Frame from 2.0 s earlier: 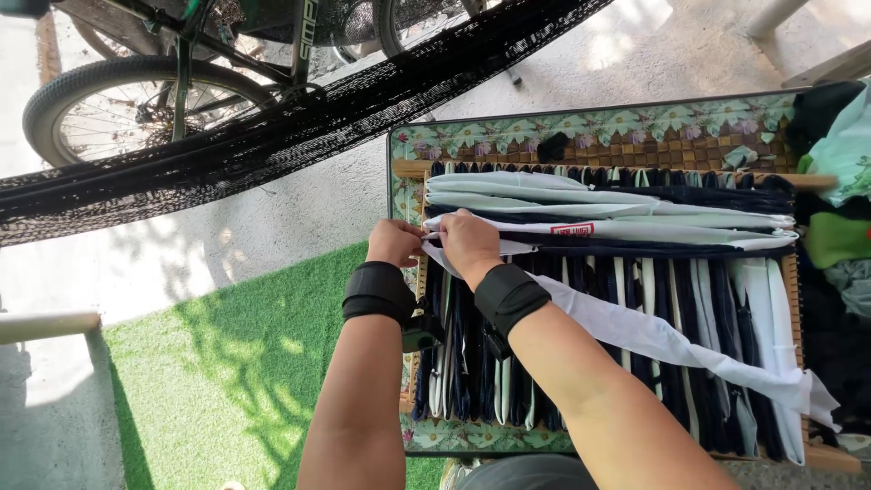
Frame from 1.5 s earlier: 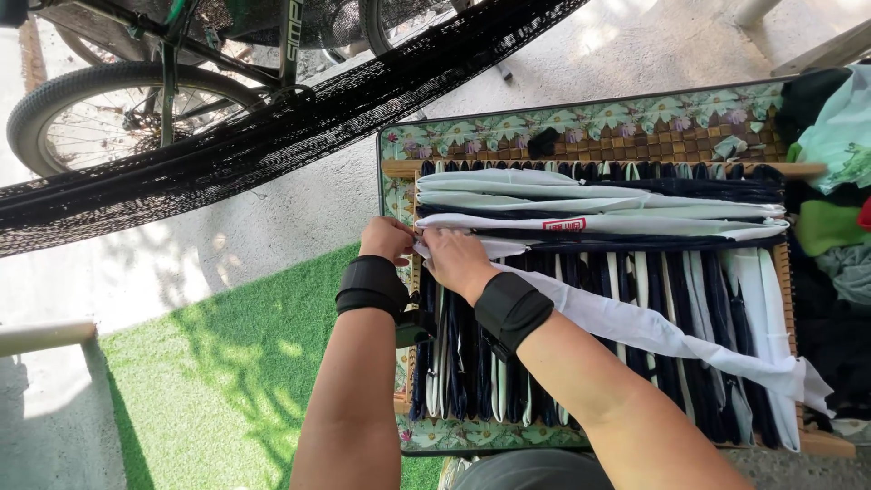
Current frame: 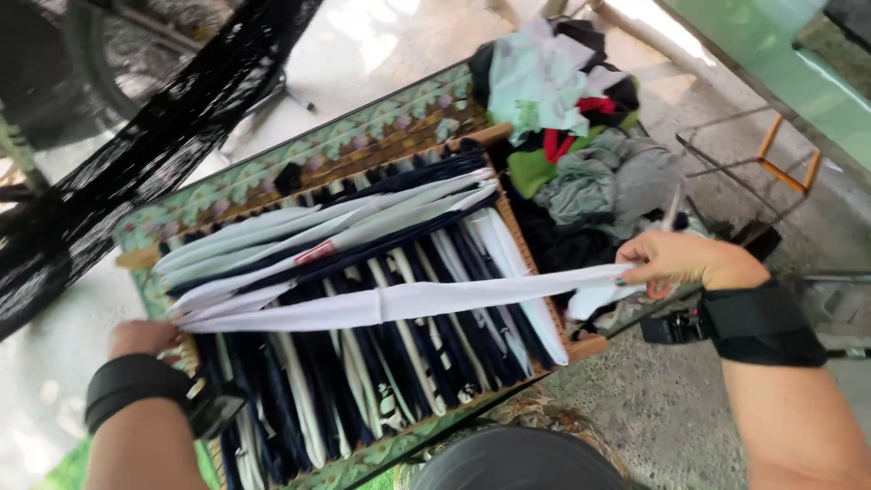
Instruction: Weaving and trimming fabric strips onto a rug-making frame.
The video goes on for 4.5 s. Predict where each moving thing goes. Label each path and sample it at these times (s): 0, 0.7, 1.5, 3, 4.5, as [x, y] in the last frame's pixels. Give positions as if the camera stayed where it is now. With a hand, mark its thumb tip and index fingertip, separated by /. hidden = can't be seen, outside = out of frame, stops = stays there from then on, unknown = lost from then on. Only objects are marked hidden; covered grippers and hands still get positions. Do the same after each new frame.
white fabric strip: [408, 301] [449, 285] [407, 301] [426, 309] [439, 307]
orange-handled scissors: [671, 225] [671, 225] [671, 225] [671, 225] [662, 267]
knotted red and white fabric strip: [565, 132] [565, 132] [565, 132] [578, 278] [471, 319]
left hand: [123, 306]/[115, 307] [465, 288]/[458, 233] [466, 359]/[445, 341] [517, 330]/[518, 325] [524, 333]/[529, 312]
right hand: [620, 284]/[623, 284] [590, 261]/[583, 256] [673, 102]/[661, 82] [674, 346]/[683, 340] [652, 281]/[667, 289]

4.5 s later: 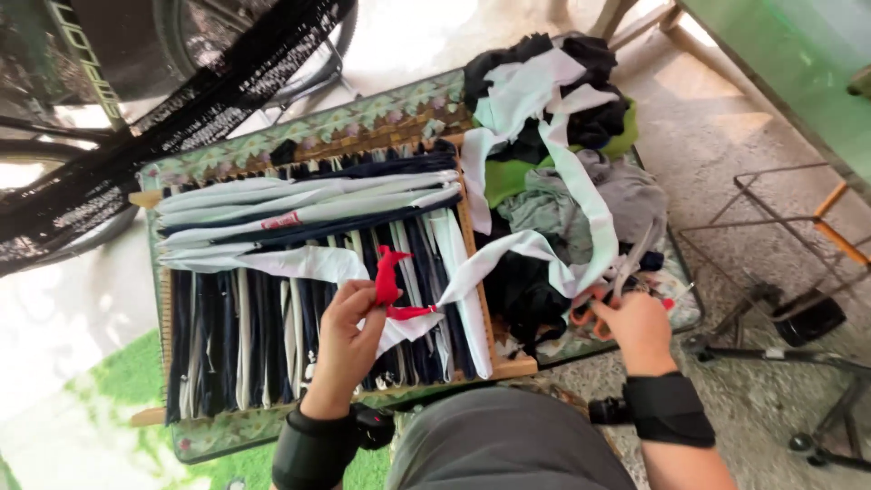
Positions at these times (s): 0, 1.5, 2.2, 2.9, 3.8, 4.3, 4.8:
orange-handled scissors: [610, 294] [489, 238] [516, 261] [514, 274] [604, 217] [703, 207] [749, 382]
knotted red and white fabric strip: [406, 302] [439, 297] [452, 314] [428, 290] [478, 249] [569, 222] [560, 195]
left hand: [380, 307]/[391, 290] [458, 332]/[426, 279] [415, 310]/[432, 304] [417, 273]/[417, 258] [465, 253]/[465, 251] [546, 245]/[559, 213] unknown
right hand: [592, 305]/[611, 319] [450, 287]/[455, 284] [467, 313]/[463, 289] [499, 316]/[494, 309] [593, 238]/[598, 238] [604, 237]/[608, 211] [675, 376]/[690, 365]

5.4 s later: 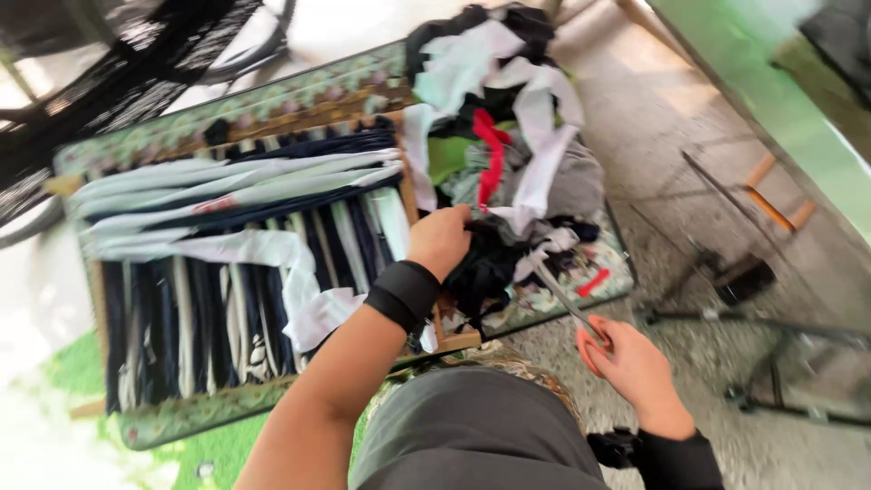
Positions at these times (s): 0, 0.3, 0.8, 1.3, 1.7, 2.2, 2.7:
orange-handled scissors: [578, 320] [576, 303] [556, 295] [544, 274] [541, 271] [556, 257] [556, 257]
crumpled black fabric scrap: [479, 265] [369, 205] [500, 235] [465, 257] [453, 231] [473, 234] [481, 245]
left hand: [460, 233]/[458, 221] [368, 216]/[365, 203] [495, 237]/[495, 218] [446, 247]/[439, 229] [431, 228]/[428, 215] [462, 244]/[457, 213] [358, 311]/[349, 290]
right hand: [588, 342]/[596, 324] [601, 320]/[600, 294] [590, 303]/[581, 277] [573, 274]/[566, 250] [564, 269]/[560, 244] [495, 247]/[485, 214] [475, 87]/[460, 50]

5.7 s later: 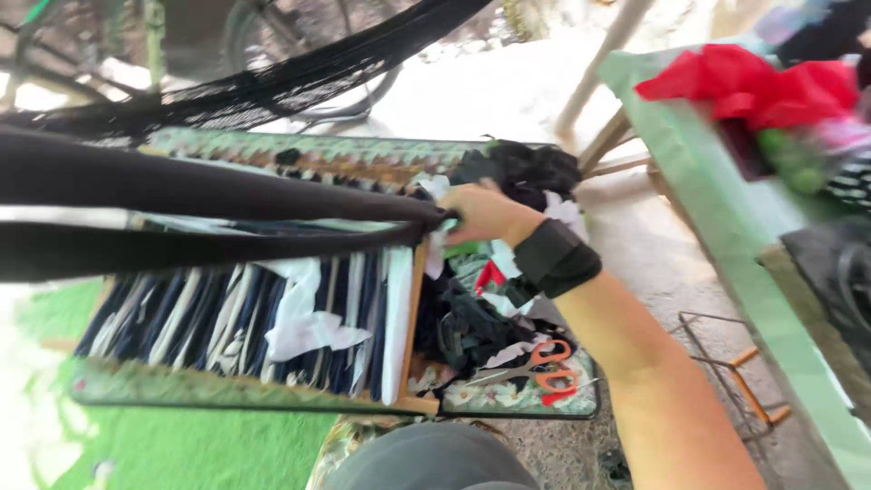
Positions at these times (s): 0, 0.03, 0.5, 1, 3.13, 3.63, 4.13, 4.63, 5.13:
long black fabric strip: [272, 204] [261, 213] [349, 121] [485, 163] [703, 361] [579, 285] [480, 224] [270, 259] [298, 270]
left hand: [535, 32]/outside [510, 35]/outside [255, 159]/[256, 142] [285, 201]/[297, 188] [629, 83]/[585, 127] [337, 248]/[419, 243] [213, 275]/[227, 274] [8, 226]/[17, 228] [151, 251]/[155, 243]
right hand: [446, 240]/[433, 214] [453, 235]/[444, 213] outside unknown

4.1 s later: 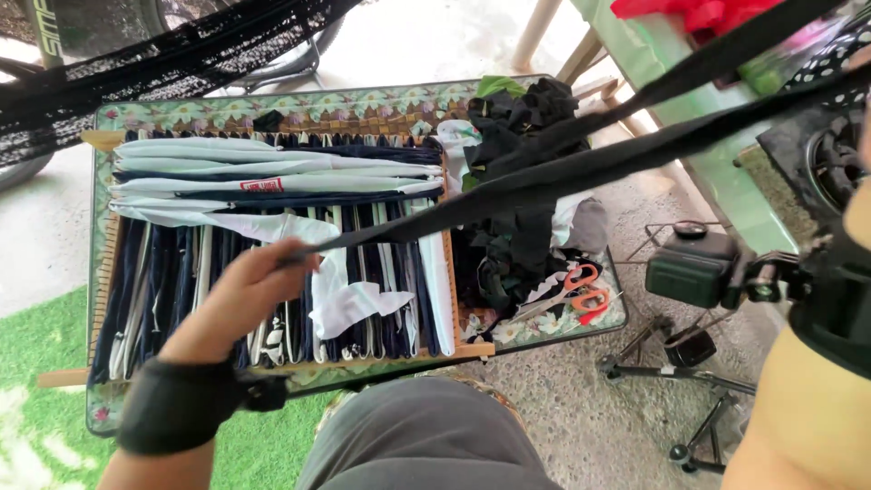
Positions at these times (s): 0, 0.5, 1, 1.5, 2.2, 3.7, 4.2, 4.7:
long black fabric strip: [544, 184] [314, 253] [353, 258] [406, 251] [395, 250] [458, 263] [424, 243] [415, 264]
left hand: [307, 276]/[320, 273] [70, 260]/[79, 261] [240, 262]/[239, 253] [319, 249]/[313, 241] [201, 251]/[218, 235] [416, 272]/[421, 269] [406, 259]/[409, 220] [404, 268]/[398, 259]
right hand: outside/[852, 34] [627, 208]/[639, 171] [503, 222]/[522, 190] [469, 241]/[475, 216] [604, 174]/[632, 130] [483, 262]/[472, 247] [424, 260]/[432, 237] [421, 263]/[426, 256]

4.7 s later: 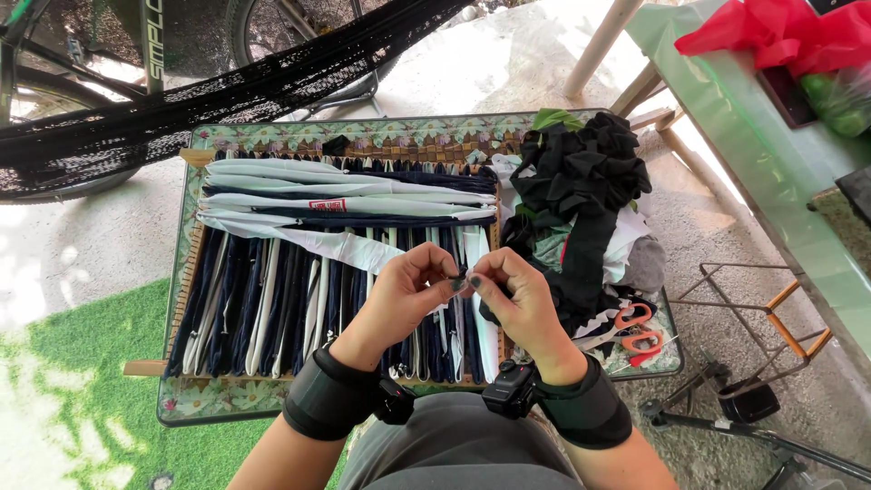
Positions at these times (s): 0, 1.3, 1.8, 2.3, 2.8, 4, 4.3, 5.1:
white fabric strip: [365, 253] [353, 252] [375, 256] [368, 255] [374, 256] [357, 250] [359, 247] [384, 258]
long black fabric strip: [468, 283] [451, 295] [464, 304] [475, 300] [467, 296] [440, 301] [452, 301] [455, 307]
left hand: [457, 287]/[452, 277] [430, 276]/[429, 269] [441, 314]/[452, 311] [443, 296]/[442, 289] [443, 304]/[444, 295] [431, 286]/[427, 289] [425, 280]/[419, 273] [440, 302]/[435, 315]
right hand: [474, 282]/[479, 276] [451, 323]/[448, 316] [471, 302]/[475, 297] [459, 311]/[462, 291] [458, 289]/[459, 281] [449, 322]/[452, 319] [447, 328]/[449, 321] [452, 315]/[459, 310]

